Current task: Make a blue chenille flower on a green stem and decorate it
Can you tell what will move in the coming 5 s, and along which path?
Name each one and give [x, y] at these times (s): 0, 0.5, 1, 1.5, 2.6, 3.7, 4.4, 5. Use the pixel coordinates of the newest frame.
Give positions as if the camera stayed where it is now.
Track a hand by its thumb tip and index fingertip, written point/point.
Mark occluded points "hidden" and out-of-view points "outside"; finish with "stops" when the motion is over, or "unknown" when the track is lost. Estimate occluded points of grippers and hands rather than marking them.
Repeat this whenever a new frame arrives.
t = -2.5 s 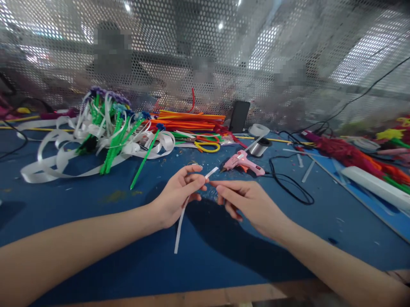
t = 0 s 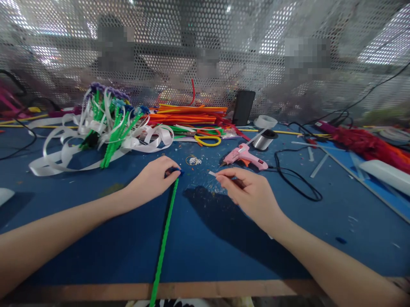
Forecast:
white ribbon strip: [215, 175] [212, 176] [207, 183] [208, 183] [214, 187] [214, 190] [218, 186] [230, 183]
blue chenille flower on green stem: [165, 235] [190, 231] [193, 226] [197, 229] [198, 232] [197, 234] [201, 231] [191, 229]
left hand: [181, 172]/[181, 173] [197, 177]/[199, 177] [198, 179]/[201, 179] [198, 182]/[200, 182] [200, 186]/[203, 188] [200, 187]/[204, 191] [218, 217]/[211, 229] [217, 202]/[205, 216]
right hand: [218, 177]/[214, 180] [220, 177]/[216, 178] [215, 182]/[211, 184] [214, 183]/[213, 184] [207, 190]/[211, 188] [208, 192]/[206, 192] [212, 187]/[211, 187] [219, 179]/[218, 178]

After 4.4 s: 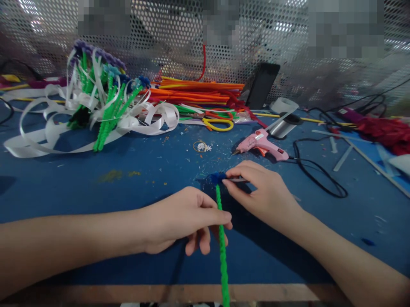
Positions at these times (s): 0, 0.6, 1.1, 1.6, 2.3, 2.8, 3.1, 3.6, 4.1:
white ribbon strip: [238, 180] [255, 177] [255, 180] [257, 172] [260, 172] [259, 177] [259, 177] [254, 179] [244, 166]
blue chenille flower on green stem: [222, 239] [207, 235] stops
left hand: [241, 220]/[230, 232] [241, 201]/[223, 216] [239, 205]/[224, 213] [229, 195]/[220, 209] [234, 196]/[220, 207] [235, 210]/[222, 216] [234, 210]/[222, 217] [238, 204]/[222, 211] [232, 195]/[221, 206]
right hand: [228, 179]/[227, 180] [237, 170]/[237, 169] [237, 172]/[238, 166] [253, 171]/[246, 179] [246, 166]/[250, 166] [242, 168]/[245, 172] [244, 169]/[244, 175] [238, 169]/[242, 154] [253, 166]/[243, 165]

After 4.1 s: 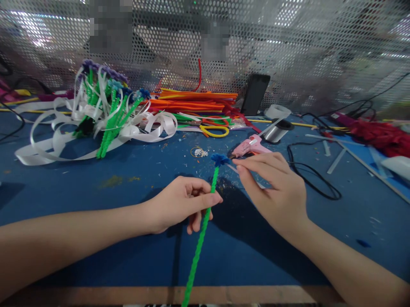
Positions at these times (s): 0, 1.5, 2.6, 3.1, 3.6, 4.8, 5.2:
white ribbon strip: [235, 170] [247, 181] [252, 176] hidden hidden [241, 164] [245, 166]
left hand: [225, 197]/[215, 207] [227, 202]/[212, 214] [230, 202]/[212, 212] [229, 197]/[212, 206] [224, 199]/[211, 209] [221, 187]/[211, 199] [223, 195]/[214, 204]
right hand: [243, 169]/[234, 168] [228, 175]/[231, 168] [237, 171]/[238, 177] [236, 171]/[233, 171] [236, 171]/[234, 172] [230, 183]/[224, 184] [244, 171]/[240, 167]

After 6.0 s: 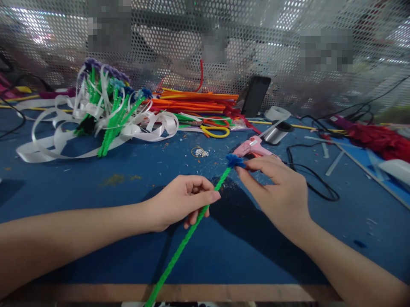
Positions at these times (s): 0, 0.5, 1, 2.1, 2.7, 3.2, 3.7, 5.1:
white ribbon strip: [254, 171] [252, 185] [250, 200] [264, 205] [248, 139] [212, 110] [194, 125] [191, 124]
blue chenille flower on green stem: [190, 233] [188, 232] [186, 232] [191, 228] [210, 224] [171, 154] [154, 152] [151, 157]
silver thread spool: [277, 133] [277, 133] [277, 133] [277, 133] [277, 133] [277, 133] [277, 133] [252, 96]
left hand: [223, 194]/[213, 201] [222, 193]/[212, 199] [221, 192]/[210, 199] [223, 193]/[211, 197] [223, 170]/[211, 173] [180, 129]/[173, 132] [164, 135]/[161, 137] [221, 148]/[209, 101]
right hand: [242, 168]/[243, 172] [242, 169]/[244, 176] [240, 170]/[242, 176] [243, 164]/[243, 166] [236, 198]/[228, 209] [213, 221]/[208, 228] [216, 205]/[212, 214] [272, 69]/[263, 64]

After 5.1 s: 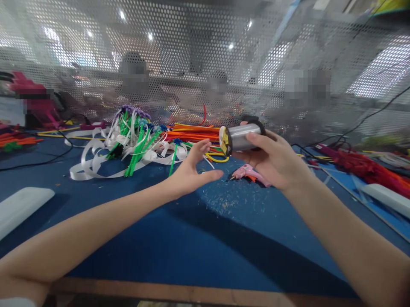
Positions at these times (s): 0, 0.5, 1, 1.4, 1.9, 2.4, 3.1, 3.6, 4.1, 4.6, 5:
silver thread spool: [241, 138] [243, 148] [253, 160] [255, 155] [259, 147] [265, 145] [252, 152] stops
yellow and red scissors: [215, 155] [215, 155] [215, 155] [215, 155] [215, 155] [215, 155] [215, 155] [214, 155] [223, 143] [238, 145] [224, 130]
short white ribbon strip: hidden hidden hidden hidden hidden [197, 146] [197, 146] [197, 146] [205, 139] [225, 130] [207, 141]
left hand: [222, 172]/[214, 143] [202, 153]/[205, 157] [185, 147]/[183, 147] [188, 145]/[183, 147] [201, 176]/[201, 185] [184, 175]/[181, 182] [188, 172]/[186, 176] [193, 166]/[192, 168] [189, 159]/[189, 161] [187, 157]/[188, 160] [192, 159]/[193, 165]
right hand: [245, 133]/[242, 127] [246, 145]/[244, 138] [252, 151]/[250, 149] [260, 147]/[257, 149] [262, 148]/[269, 140] [265, 142]/[271, 134] [246, 145]/[248, 141] [220, 155]/[220, 152] [228, 144]/[232, 143] [224, 139]/[239, 150] [221, 135]/[224, 136]

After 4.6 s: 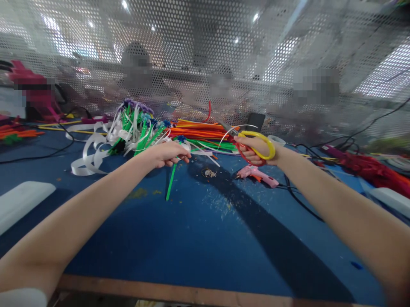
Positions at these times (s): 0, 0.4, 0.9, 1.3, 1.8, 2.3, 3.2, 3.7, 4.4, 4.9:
pink hot glue gun: [254, 173] [254, 173] [254, 173] [254, 173] [254, 173] [254, 173] [255, 172] [255, 171] [263, 175] [263, 175]
yellow and red scissors: [247, 143] [232, 128] [249, 144] [288, 190] [280, 178] [267, 164] [220, 151] stops
short white ribbon strip: [233, 128] [212, 138] [209, 148] stops
left hand: [192, 154]/[191, 158] [197, 157]/[197, 163] [192, 152]/[193, 157] [192, 156]/[192, 160] [193, 158]/[191, 162] [194, 167]/[193, 171] [200, 174]/[199, 180] [221, 174]/[223, 179] [222, 189]/[222, 190] [225, 199]/[224, 200]
right hand: [231, 137]/[246, 149] [226, 133]/[229, 134] [238, 135]/[248, 153] [275, 167]/[283, 208] [267, 158]/[276, 194] [246, 158]/[261, 174] unknown

